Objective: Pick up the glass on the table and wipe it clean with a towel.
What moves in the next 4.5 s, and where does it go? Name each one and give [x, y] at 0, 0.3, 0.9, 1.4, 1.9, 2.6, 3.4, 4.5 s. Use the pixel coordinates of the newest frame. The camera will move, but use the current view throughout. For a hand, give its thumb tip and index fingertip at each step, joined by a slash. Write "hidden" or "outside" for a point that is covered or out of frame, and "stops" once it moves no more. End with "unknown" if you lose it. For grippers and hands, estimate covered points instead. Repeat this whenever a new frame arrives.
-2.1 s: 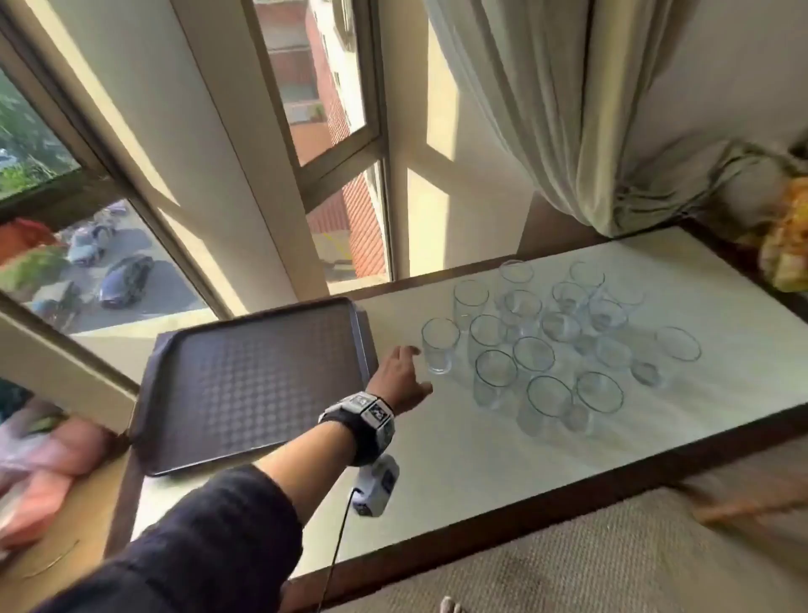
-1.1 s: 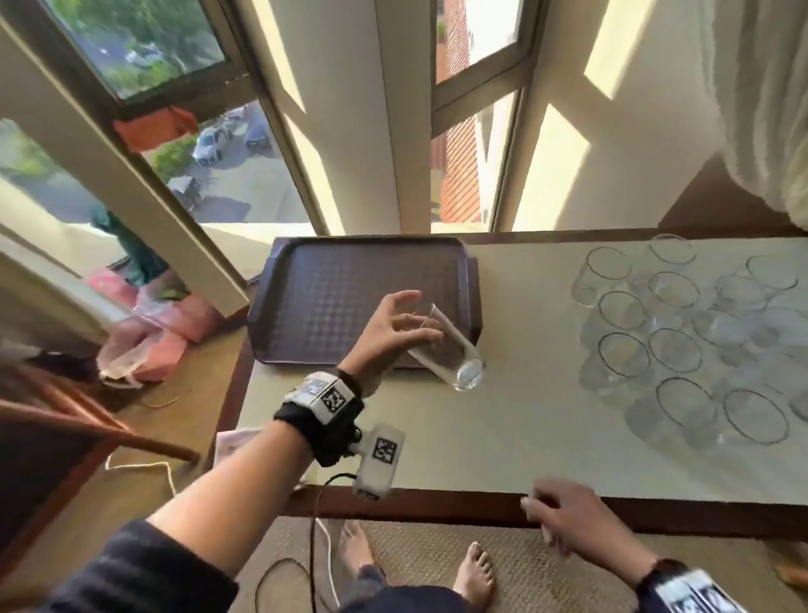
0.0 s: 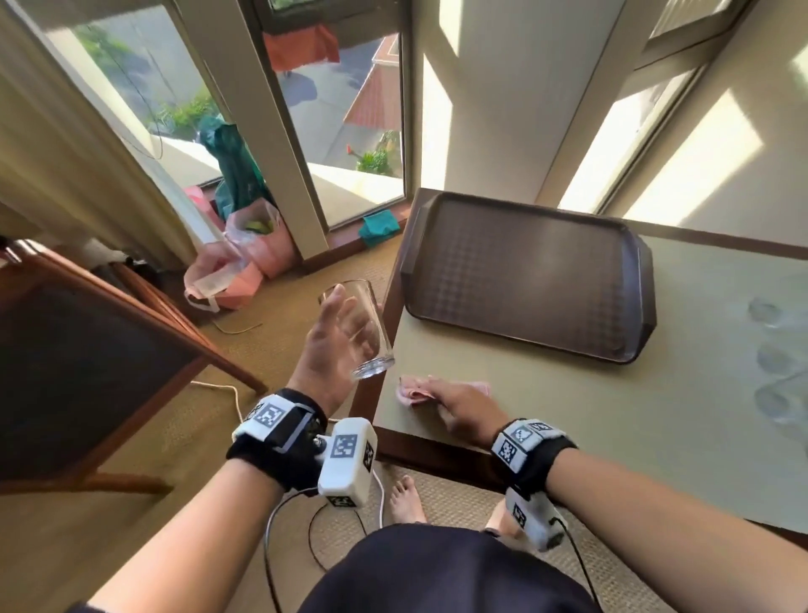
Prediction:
clear drinking glass: [359, 329] [459, 309] [633, 309] [640, 293] [621, 290] [645, 289] [629, 281] [630, 265]
pink towel: [436, 392] [553, 343] [725, 338] [735, 313] [731, 302] [728, 300] [729, 287] [718, 273]
left hand: [352, 287]/[370, 299] [460, 267]/[472, 281] [661, 263]/[652, 280] [677, 252]/[662, 266] [666, 261]/[626, 251] [676, 249]/[666, 254] [685, 250]/[605, 218] [678, 237]/[602, 199]
right hand: [435, 401]/[416, 388] [541, 322]/[523, 310] [686, 294]/[629, 284] [690, 275]/[646, 258] [677, 262]/[639, 245] [696, 259]/[638, 248] [677, 248]/[663, 221] [671, 236]/[651, 213]

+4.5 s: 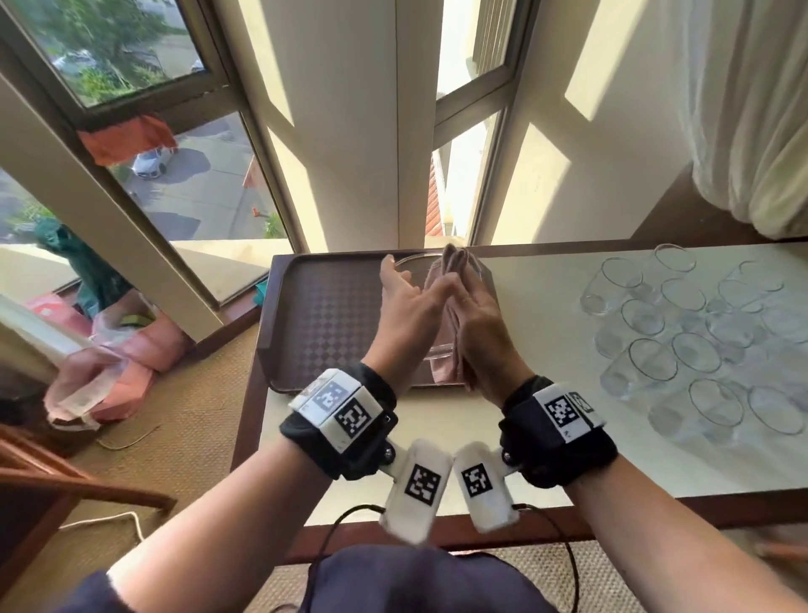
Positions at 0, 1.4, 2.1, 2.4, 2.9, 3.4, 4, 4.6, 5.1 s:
clear drinking glass: [429, 307] [426, 298] [420, 282] [426, 282] [415, 281] [457, 282] [437, 290] [399, 346] [398, 356]
pink towel: [449, 319] [443, 307] [443, 290] [444, 299] [437, 319] [476, 341] [488, 326] [445, 347] [453, 348]
left hand: [452, 277]/[394, 251] [412, 262]/[422, 259] [428, 238]/[413, 235] [416, 234]/[444, 250] [419, 247]/[458, 253] [482, 285]/[461, 244] [468, 283]/[444, 249] [440, 369]/[435, 302] [434, 387]/[442, 316]
right hand: [448, 276]/[436, 256] [451, 263]/[429, 246] [439, 243]/[434, 212] [458, 249]/[433, 231] [450, 268]/[411, 263] [466, 295]/[438, 301] [500, 276]/[458, 282] [452, 344]/[425, 349] [449, 360]/[451, 329]

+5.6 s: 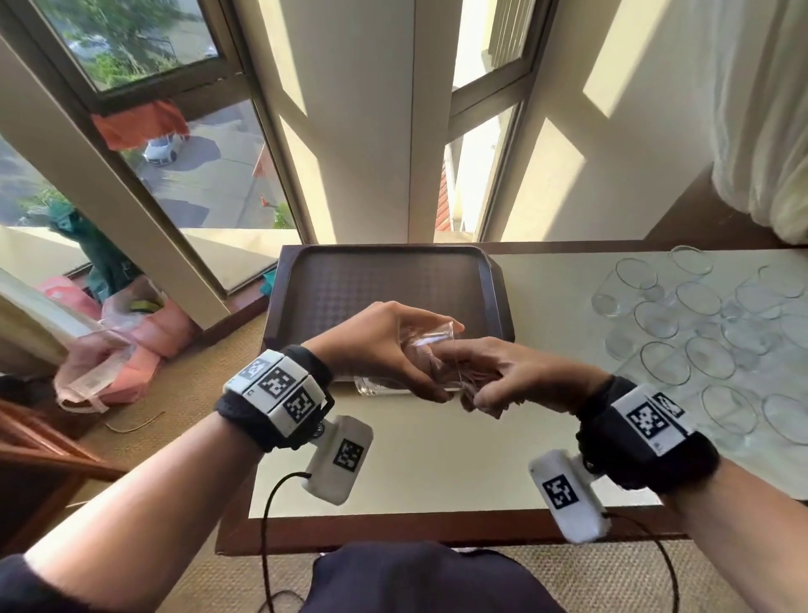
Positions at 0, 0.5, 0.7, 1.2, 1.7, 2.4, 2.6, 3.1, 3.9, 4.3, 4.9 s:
clear drinking glass: [409, 359] [406, 355] [411, 357] [431, 338] [441, 317] [428, 318] [439, 323] [439, 303] [437, 292] [421, 288] [427, 282]
pink towel: [452, 367] [444, 357] [449, 361] [451, 344] [444, 324] [441, 327] [446, 330] [443, 309] [442, 295] [431, 298] [440, 291]
left hand: [439, 395]/[458, 330] [440, 381]/[452, 324] [447, 380]/[456, 339] [433, 363]/[456, 345] [448, 360]/[443, 282] [428, 360]/[434, 297] [445, 366]/[436, 284] [434, 340]/[417, 274] [430, 331]/[413, 255] [423, 321]/[405, 278] [420, 310]/[405, 262]
right hand: [472, 401]/[417, 364] [467, 364]/[439, 345] [461, 400]/[418, 353] [457, 356]/[448, 324] [453, 328]/[443, 297] [459, 346]/[446, 300] [447, 348]/[446, 325] [449, 329]/[439, 299] [450, 305]/[448, 294] [435, 320]/[430, 286] [453, 305]/[440, 268]

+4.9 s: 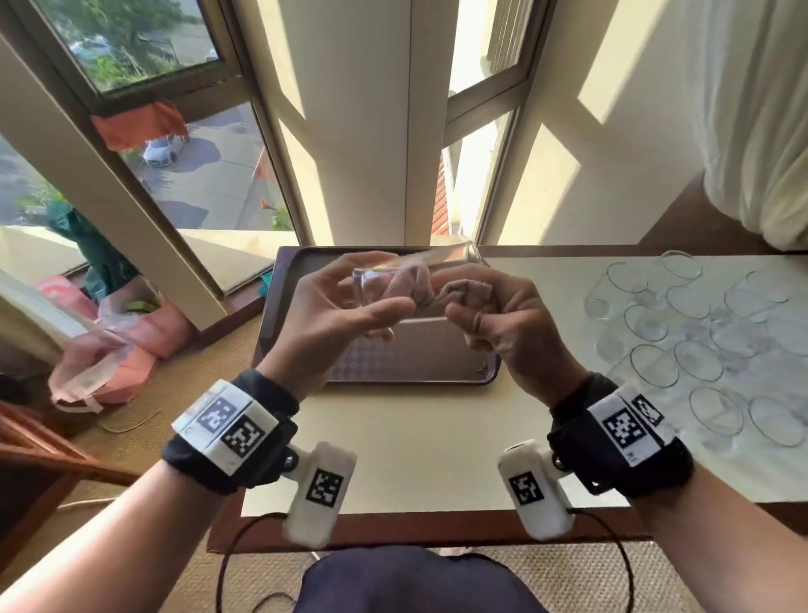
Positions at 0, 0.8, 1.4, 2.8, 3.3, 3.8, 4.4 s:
clear drinking glass: [417, 282] [426, 302] [419, 304] [410, 293] [410, 300] [401, 299] [421, 285]
pink towel: [429, 291] [434, 307] [430, 313] [418, 301] [417, 305] [413, 306] [433, 296]
left hand: [408, 309]/[397, 262] [428, 345]/[404, 270] [414, 341]/[402, 271] [419, 344]/[386, 261] [407, 344]/[389, 267] [404, 324]/[383, 277] [427, 307]/[401, 260]
right hand: [442, 304]/[430, 268] [448, 329]/[439, 304] [452, 340]/[430, 312] [442, 308]/[428, 294] [433, 316]/[422, 304] [413, 334]/[414, 311] [443, 322]/[429, 289]

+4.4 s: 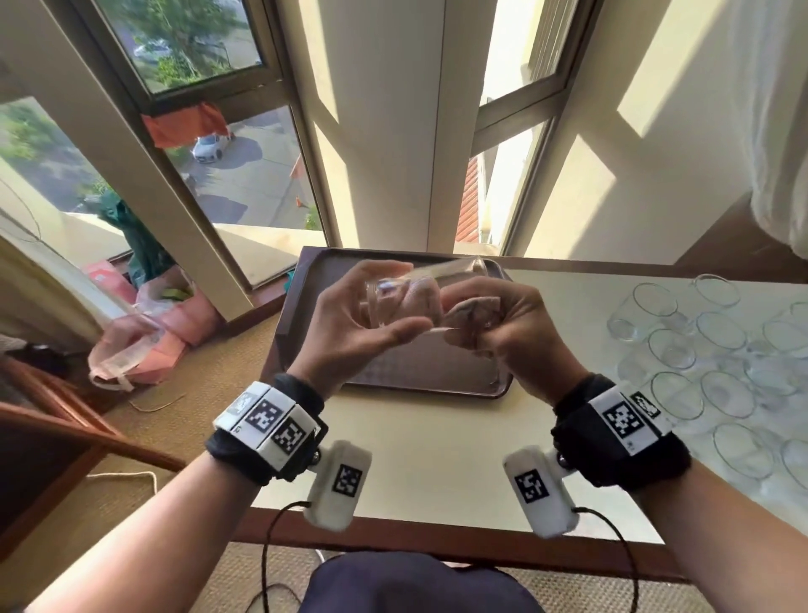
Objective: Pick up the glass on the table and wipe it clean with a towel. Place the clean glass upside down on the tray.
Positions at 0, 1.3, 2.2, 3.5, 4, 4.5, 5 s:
clear drinking glass: [427, 296] hidden hidden [332, 251] stops
clear drinking glass: [643, 312] [643, 312] [643, 312] [643, 312] [590, 306] [523, 298] [435, 288]
pink towel: [439, 307] hidden hidden hidden hidden hidden [471, 268]

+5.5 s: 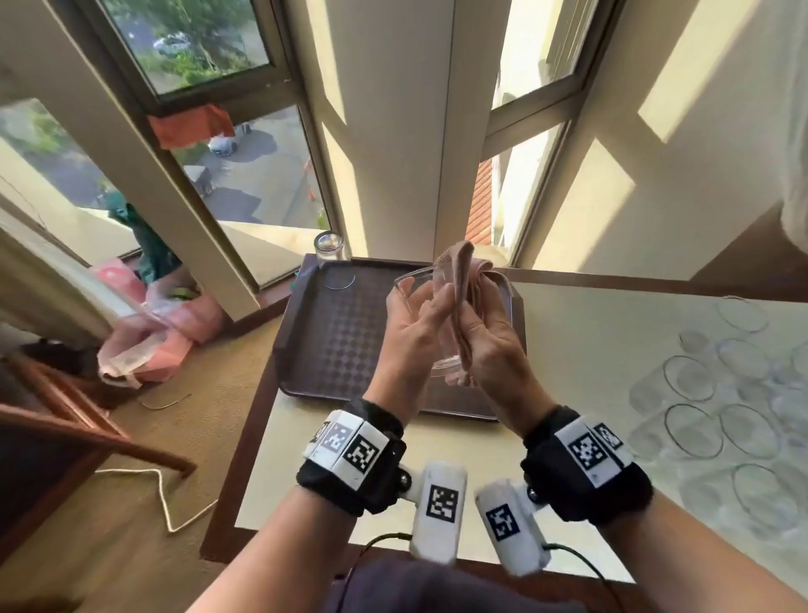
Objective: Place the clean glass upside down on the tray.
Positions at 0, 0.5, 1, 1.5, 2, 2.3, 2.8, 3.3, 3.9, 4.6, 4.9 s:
clear drinking glass: [432, 322] [470, 319] [450, 326] [449, 328] [453, 328] [445, 324] [450, 323] [457, 314] [460, 315] [462, 306] [472, 306]
pink towel: [460, 303] [485, 319] [471, 331] [469, 319] [473, 322] [468, 329] [467, 309] [483, 306] [487, 309] [488, 306] [497, 303]
left hand: [454, 297]/[427, 279] [470, 295]/[465, 281] [469, 286]/[474, 277] [478, 295]/[444, 276] [462, 301]/[440, 288] [468, 290]/[469, 281] [476, 287]/[430, 275] [470, 292]/[427, 261] [469, 274]/[440, 267] [482, 270]/[451, 257] [460, 264]/[448, 254]
right hand: [463, 302]/[459, 264] [494, 290]/[472, 278] [483, 290]/[445, 287] [479, 291]/[468, 263] [482, 287]/[470, 264] [483, 293]/[448, 282] [470, 280]/[461, 257] [486, 280]/[484, 248] [487, 291]/[494, 253] [493, 280]/[491, 243] [510, 283]/[509, 241]

